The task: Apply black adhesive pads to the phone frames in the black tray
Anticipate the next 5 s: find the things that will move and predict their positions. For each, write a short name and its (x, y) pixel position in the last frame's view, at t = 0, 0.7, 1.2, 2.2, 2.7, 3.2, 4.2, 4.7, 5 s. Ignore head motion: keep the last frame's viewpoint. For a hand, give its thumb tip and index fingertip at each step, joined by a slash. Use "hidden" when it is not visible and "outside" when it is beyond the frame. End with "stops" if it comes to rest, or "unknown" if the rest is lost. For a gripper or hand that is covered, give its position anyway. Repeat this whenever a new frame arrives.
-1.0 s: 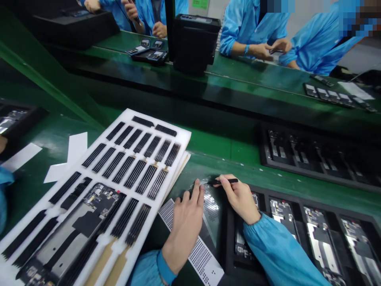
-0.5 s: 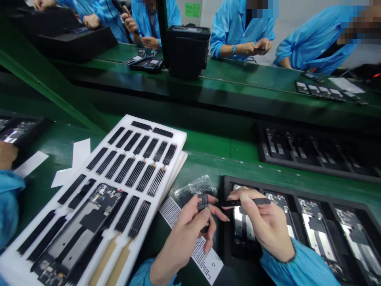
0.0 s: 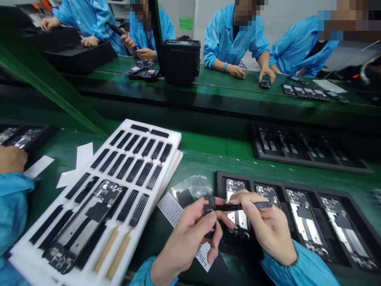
black tweezers: (243, 207) (328, 251) outside hidden hidden hidden outside (297, 277) (294, 273)
small black plastic module: (210, 208) hidden hidden (236, 231) (238, 233) stops
left hand: (217, 211)/(223, 206) (236, 246)/(239, 216) (240, 234)/(243, 228) (233, 225)/(241, 212) (230, 231)/(228, 201) (128, 225)/(132, 221) (251, 237)/(247, 235) (158, 211)/(161, 201) (139, 208)/(138, 203)
right hand: (242, 200)/(233, 204) (341, 233)/(312, 219) outside/(309, 276) (260, 265)/(243, 231) unknown

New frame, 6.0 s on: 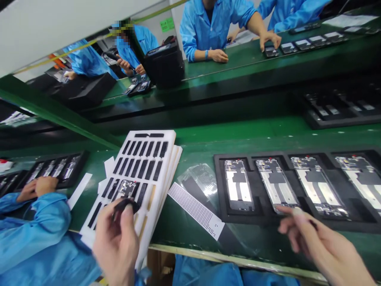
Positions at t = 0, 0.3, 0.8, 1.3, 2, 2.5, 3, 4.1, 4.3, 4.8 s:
black tweezers: (310, 225) (247, 183) (191, 172) (192, 181) (194, 187) (201, 182) (207, 160) (207, 171) (211, 175) (226, 184)
stack of small black plastic modules: (162, 207) (172, 219) (190, 203) (172, 199) (176, 201) (176, 196) (185, 179) (186, 185) (188, 186) (196, 192)
right hand: (291, 214)/(274, 213) (255, 163)/(240, 180) (185, 170)/(188, 175) (189, 175)/(189, 181) (192, 182)/(189, 186) (198, 175)/(196, 179) (201, 156)/(204, 161) (201, 166)/(202, 178) (204, 170)/(205, 184) (219, 182)/(214, 185)

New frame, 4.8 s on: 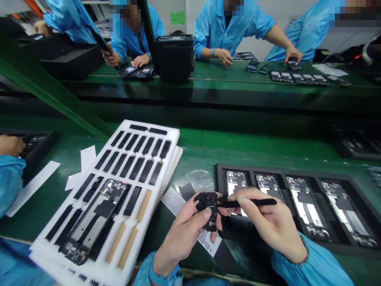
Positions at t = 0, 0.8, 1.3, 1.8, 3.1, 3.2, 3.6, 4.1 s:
black tweezers: (246, 203) (368, 258) (366, 262) (361, 259) (379, 269) outside (232, 168) (190, 179)
stack of small black plastic modules: (207, 207) (293, 233) (295, 236) (292, 234) (280, 218) (259, 208) (180, 202) (185, 209)
left hand: (212, 209)/(218, 201) (277, 231)/(290, 222) (280, 233)/(293, 226) (272, 226)/(298, 231) (274, 209)/(292, 202) (259, 199)/(266, 193) (185, 197)/(181, 199) (173, 216)/(185, 192)
right hand: (239, 199)/(230, 201) (379, 253)/(358, 237) (380, 261)/(358, 243) (377, 257)/(356, 242) outside/(376, 254) outside (230, 160)/(223, 170) (188, 175)/(188, 181)

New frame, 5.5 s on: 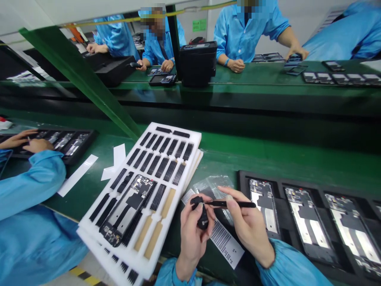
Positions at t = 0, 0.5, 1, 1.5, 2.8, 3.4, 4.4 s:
black tweezers: (230, 204) (238, 168) (231, 171) (230, 171) (292, 214) outside outside
stack of small black plastic modules: (201, 213) (211, 190) (211, 187) (211, 186) (245, 213) (279, 212) (379, 258)
left hand: (200, 202)/(208, 202) (207, 195)/(212, 182) (205, 194)/(215, 180) (206, 193)/(216, 180) (253, 215)/(260, 209) (289, 215)/(279, 219) (360, 257)/outside
right hand: (228, 200)/(213, 199) (237, 161)/(233, 168) (227, 167)/(226, 174) (227, 167)/(225, 172) (289, 206)/(270, 210) outside outside

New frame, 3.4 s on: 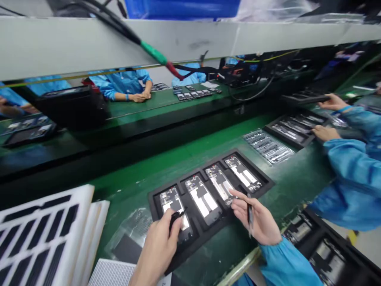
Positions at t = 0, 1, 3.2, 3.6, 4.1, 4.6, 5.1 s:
black tweezers: (250, 216) (272, 234) hidden (120, 235) (110, 248) (102, 279) (102, 278)
stack of small black plastic modules: (176, 218) (234, 198) (124, 283) (121, 282) outside outside outside
left hand: (179, 217)/(180, 224) (227, 206)/(238, 196) outside/(124, 258) outside/(115, 260) outside/(87, 278) outside/(98, 280) outside/(100, 281)
right hand: (241, 200)/(232, 193) (269, 218)/(256, 214) unknown

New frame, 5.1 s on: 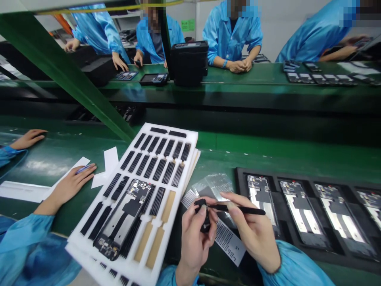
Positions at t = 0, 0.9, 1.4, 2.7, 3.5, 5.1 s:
black tweezers: (236, 208) (229, 171) (228, 171) (280, 212) outside outside
stack of small black plastic modules: (204, 214) (204, 186) (204, 185) (239, 214) (380, 231) outside
left hand: (203, 205)/(212, 204) (202, 199)/(212, 178) (204, 194)/(213, 179) (245, 214)/(249, 215) (379, 232)/(367, 229) outside
right hand: (229, 205)/(220, 197) (226, 168)/(223, 173) (225, 170)/(222, 174) (269, 208)/(258, 204) outside outside

